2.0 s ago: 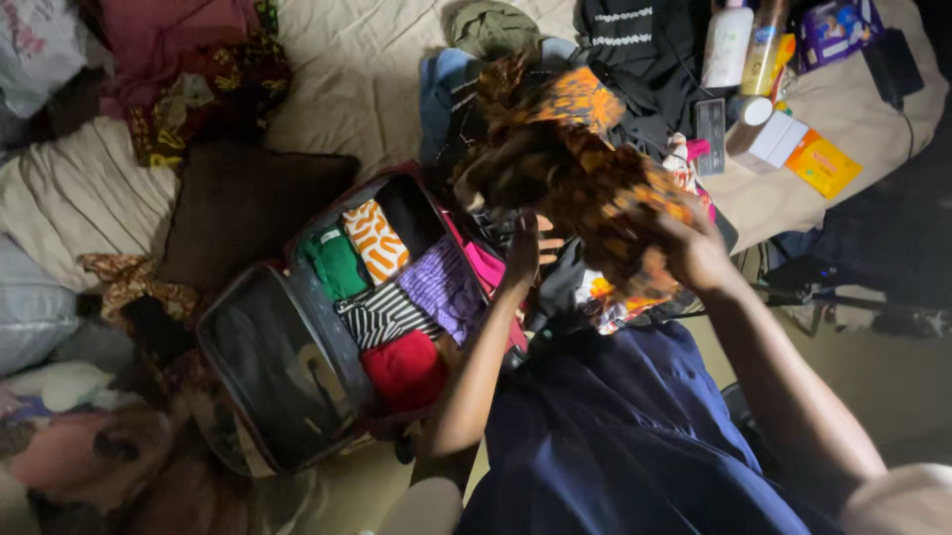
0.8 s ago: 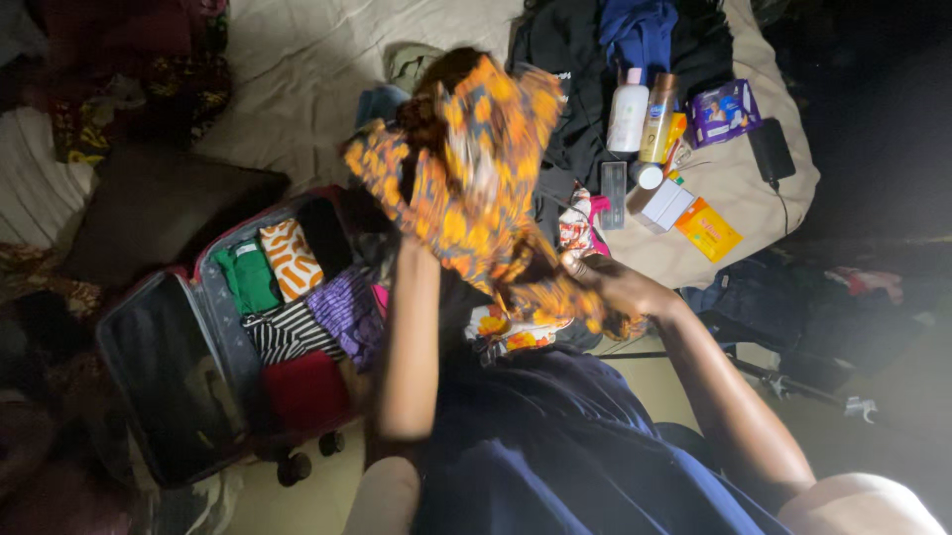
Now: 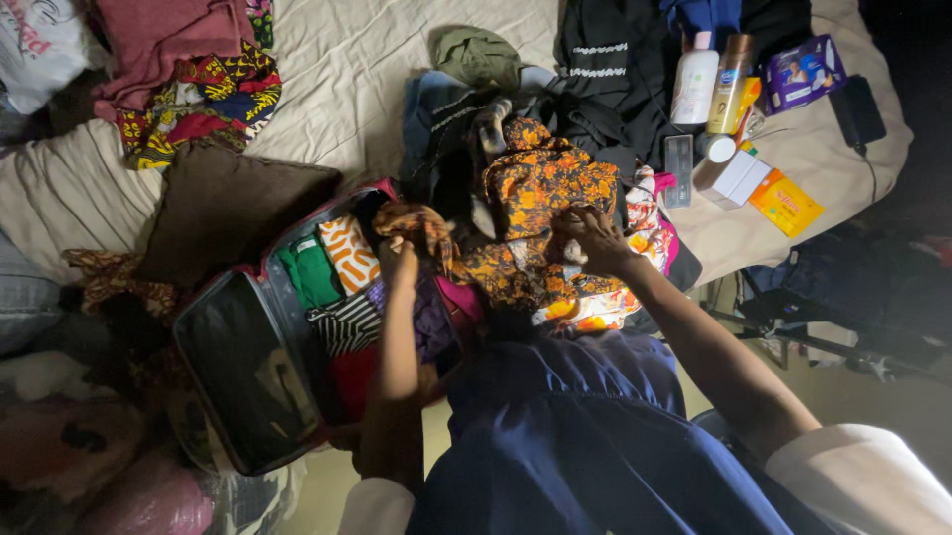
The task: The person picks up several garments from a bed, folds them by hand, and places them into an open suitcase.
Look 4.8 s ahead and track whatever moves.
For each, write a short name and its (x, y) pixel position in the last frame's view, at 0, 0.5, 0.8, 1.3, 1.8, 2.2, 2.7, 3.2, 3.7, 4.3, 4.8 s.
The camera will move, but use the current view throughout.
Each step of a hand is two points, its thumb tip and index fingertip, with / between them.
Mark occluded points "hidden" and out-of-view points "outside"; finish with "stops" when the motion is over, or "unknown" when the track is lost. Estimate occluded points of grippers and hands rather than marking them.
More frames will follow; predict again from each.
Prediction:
orange and black floral garment: (528, 208) (528, 215) (535, 220) (539, 237) (551, 239) (547, 251) (575, 262) (574, 254) (549, 248) (588, 232) (566, 257)
left hand: (409, 238)/(415, 235) (531, 290)/(540, 252) (513, 243)/(512, 248) (504, 242)/(473, 216) (490, 203)/(484, 198) (517, 267)/(520, 256) (465, 276)/(505, 257) (464, 216)/(471, 207) (403, 193)/(408, 185) (487, 147)/(487, 140) (559, 169)/(563, 162)
right hand: (571, 264)/(554, 223) (612, 236)/(599, 211) (611, 228)/(610, 216) (634, 159)/(637, 144) (633, 192)/(628, 179) (580, 250)/(570, 218) (732, 222)/(685, 217) (724, 208)/(738, 144) (742, 233)/(722, 203) (762, 143)/(776, 137) (577, 190)/(585, 171)

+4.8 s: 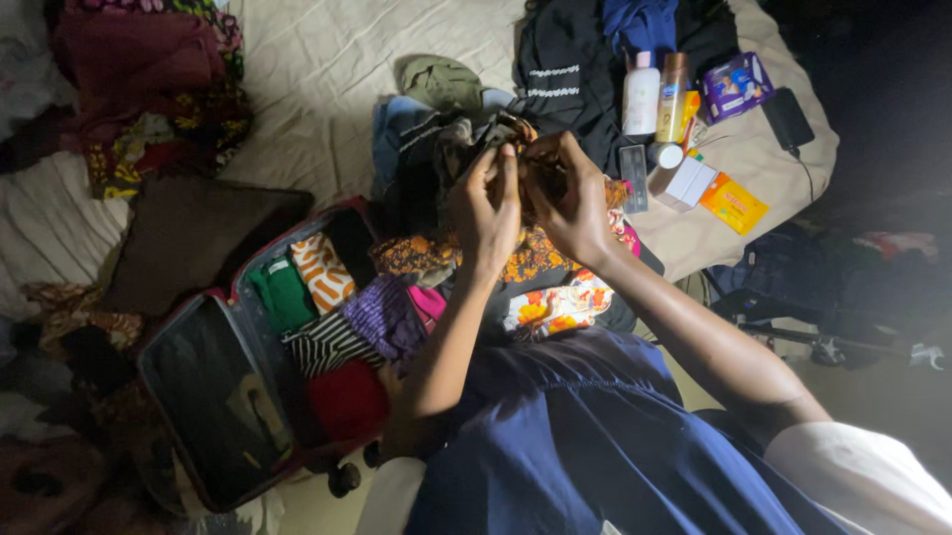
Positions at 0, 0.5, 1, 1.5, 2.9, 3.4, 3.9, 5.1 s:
orange and black floral garment: (524, 238) (537, 228) (543, 229) (526, 207) (514, 240) (521, 243) (545, 219) (528, 240)
left hand: (510, 156)/(514, 152) (517, 174)/(515, 163) (525, 175)/(523, 174) (428, 161)/(438, 170) (501, 188)/(507, 193) (513, 191)/(504, 209) (482, 244)/(463, 224) (520, 186)/(507, 171)
right hand: (527, 173)/(532, 154) (547, 158)/(541, 140) (546, 174)/(554, 157) (649, 118)/(633, 121) (547, 214)/(544, 182) (550, 194)/(542, 181) (635, 134)/(624, 131) (542, 190)/(529, 166)

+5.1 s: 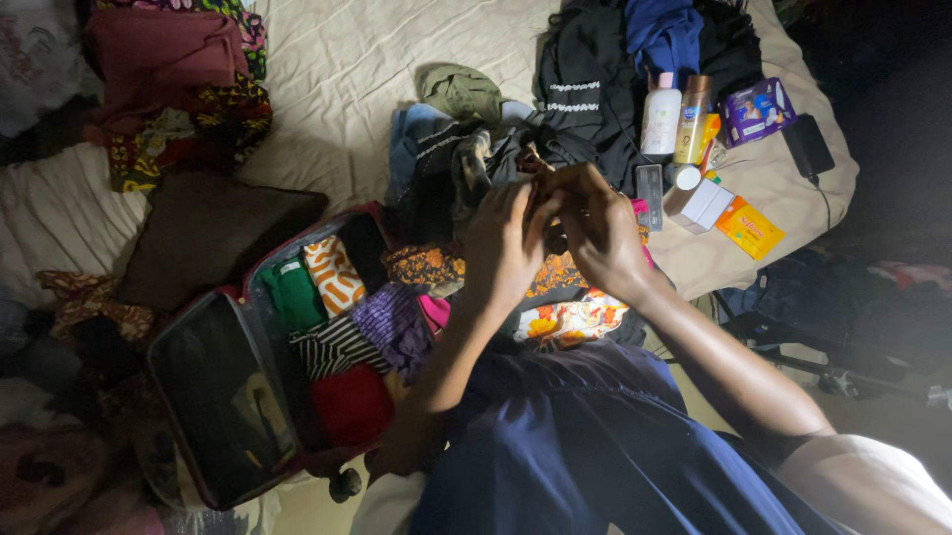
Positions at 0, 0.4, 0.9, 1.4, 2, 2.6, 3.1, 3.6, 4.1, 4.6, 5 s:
orange and black floral garment: (550, 253) (559, 253) (574, 221) (573, 187) (582, 184) (563, 154) (561, 208) (527, 88) (501, 212) (504, 108) (492, 137)
left hand: (546, 199)/(534, 183) (543, 194)/(549, 181) (572, 215)/(550, 169) (607, 232)/(555, 152) (581, 210)/(559, 181) (384, 175)/(366, 160) (421, 224)/(408, 210) (347, 109)/(329, 84) (395, 263)/(382, 252) (339, 106)/(320, 92) (359, 184)/(330, 166)
right hand: (567, 204)/(556, 180) (588, 204)/(569, 172) (588, 146)/(595, 142) (619, 110)/(634, 111) (622, 119)/(628, 109) (760, 68)/(785, 52) (695, 122)/(713, 108) (729, 15)/outside (568, 285)/(558, 279) (591, 75)/(601, 70) (615, 217)/(607, 208)

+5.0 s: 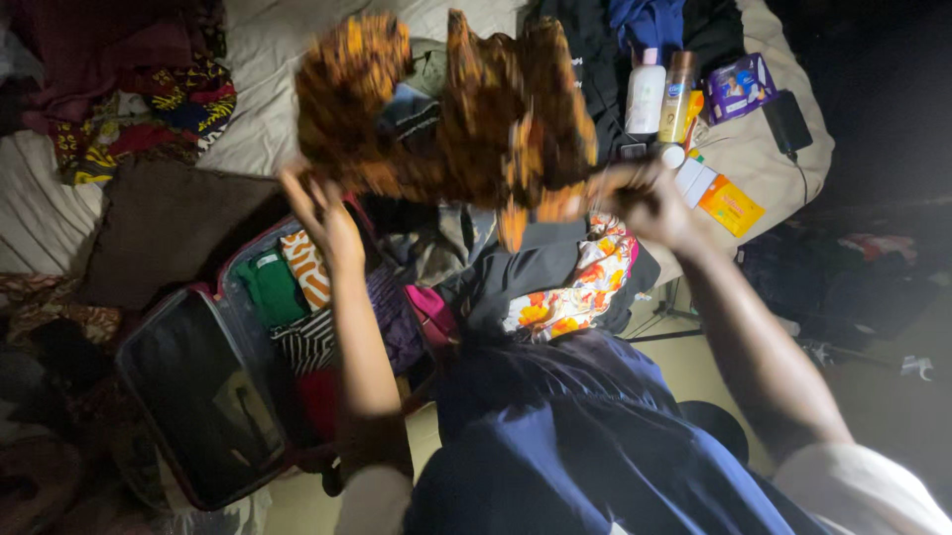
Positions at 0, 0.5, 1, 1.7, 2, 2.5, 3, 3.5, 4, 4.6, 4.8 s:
orange and black floral garment: (469, 119) (505, 208) (505, 195) (557, 154) (528, 159) (534, 178) (553, 16) (510, 198) (510, 193) (511, 179) (508, 181)
left hand: (328, 175)/(295, 158) (406, 205)/(394, 199) (543, 259)/(548, 217) (547, 183)/(553, 161) (451, 99)/(467, 94) (475, 136)/(473, 155) (481, 44)/(476, 50) (505, 263)/(494, 249) (489, 267)/(497, 244) (487, 248)/(482, 233) (479, 226)/(469, 232)
right hand: (602, 199)/(593, 191) (524, 315)/(519, 307) (539, 307)/(535, 307) (631, 21)/(544, 35) (613, 137)/(559, 130) (596, 165)/(573, 124) (625, 31)/(616, 26) (551, 258)/(541, 254) (562, 235)/(572, 216) (571, 247)/(555, 227) (566, 213)/(563, 222)

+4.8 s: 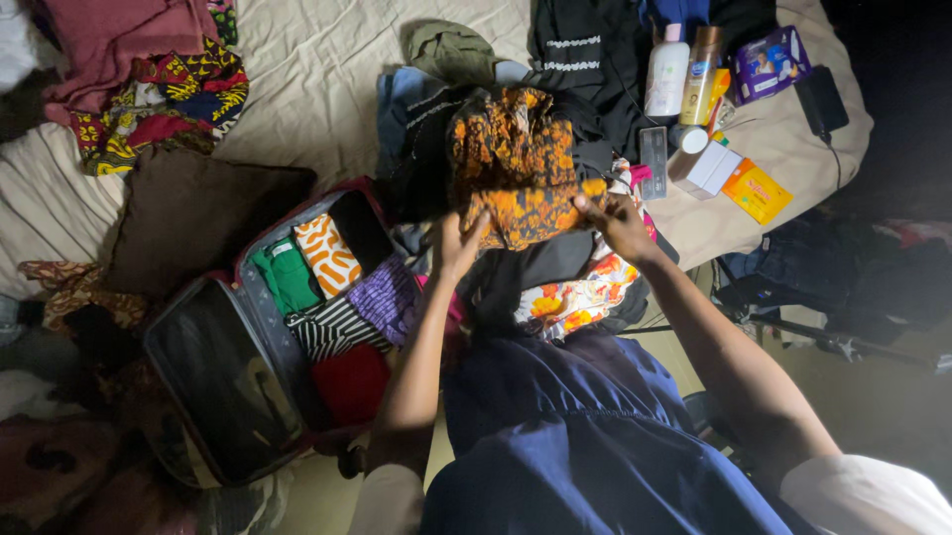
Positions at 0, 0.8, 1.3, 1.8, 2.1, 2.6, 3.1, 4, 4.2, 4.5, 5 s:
orange and black floral garment: (518, 171) (508, 178) (506, 171) (509, 191) (513, 181) (526, 178) (540, 199) (400, 322) (355, 325) (354, 358) (358, 359)
left hand: (487, 217)/(478, 223) (485, 239)/(494, 205) (483, 226)/(475, 208) (470, 198)/(460, 215) (505, 202)/(482, 171) (508, 198)/(497, 176) (517, 206)/(510, 199) (357, 350)/(340, 345) (282, 375)/(255, 363) (332, 377)/(283, 359) (346, 393)/(319, 361)
right hand: (578, 205)/(575, 214) (552, 214)/(569, 195) (557, 222)/(548, 197) (562, 187)/(567, 194) (556, 196)/(558, 187) (563, 176)/(591, 162) (559, 180)/(537, 175) (402, 352)/(391, 317) (350, 352)/(345, 326) (359, 368)/(359, 371) (350, 400)/(355, 381)

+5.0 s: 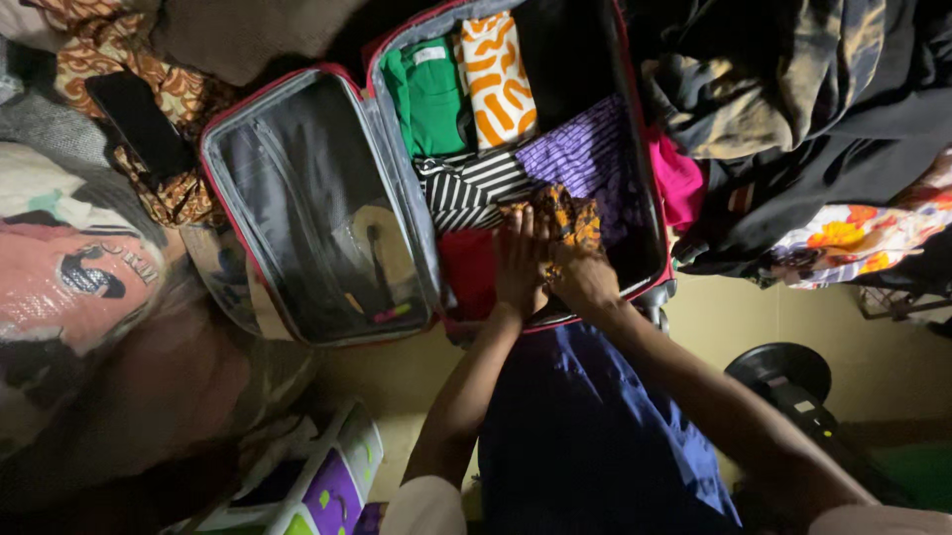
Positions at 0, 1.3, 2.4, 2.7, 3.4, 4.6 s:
grey and tan tie-dye garment: (766, 86) (766, 86) (880, 137) outside (897, 34) (949, 81)
left hand: (549, 265)/(545, 215) (668, 179)/(658, 140) outside outside outside outside
right hand: (550, 276)/(560, 254) (693, 218)/(682, 206) outside outside outside outside

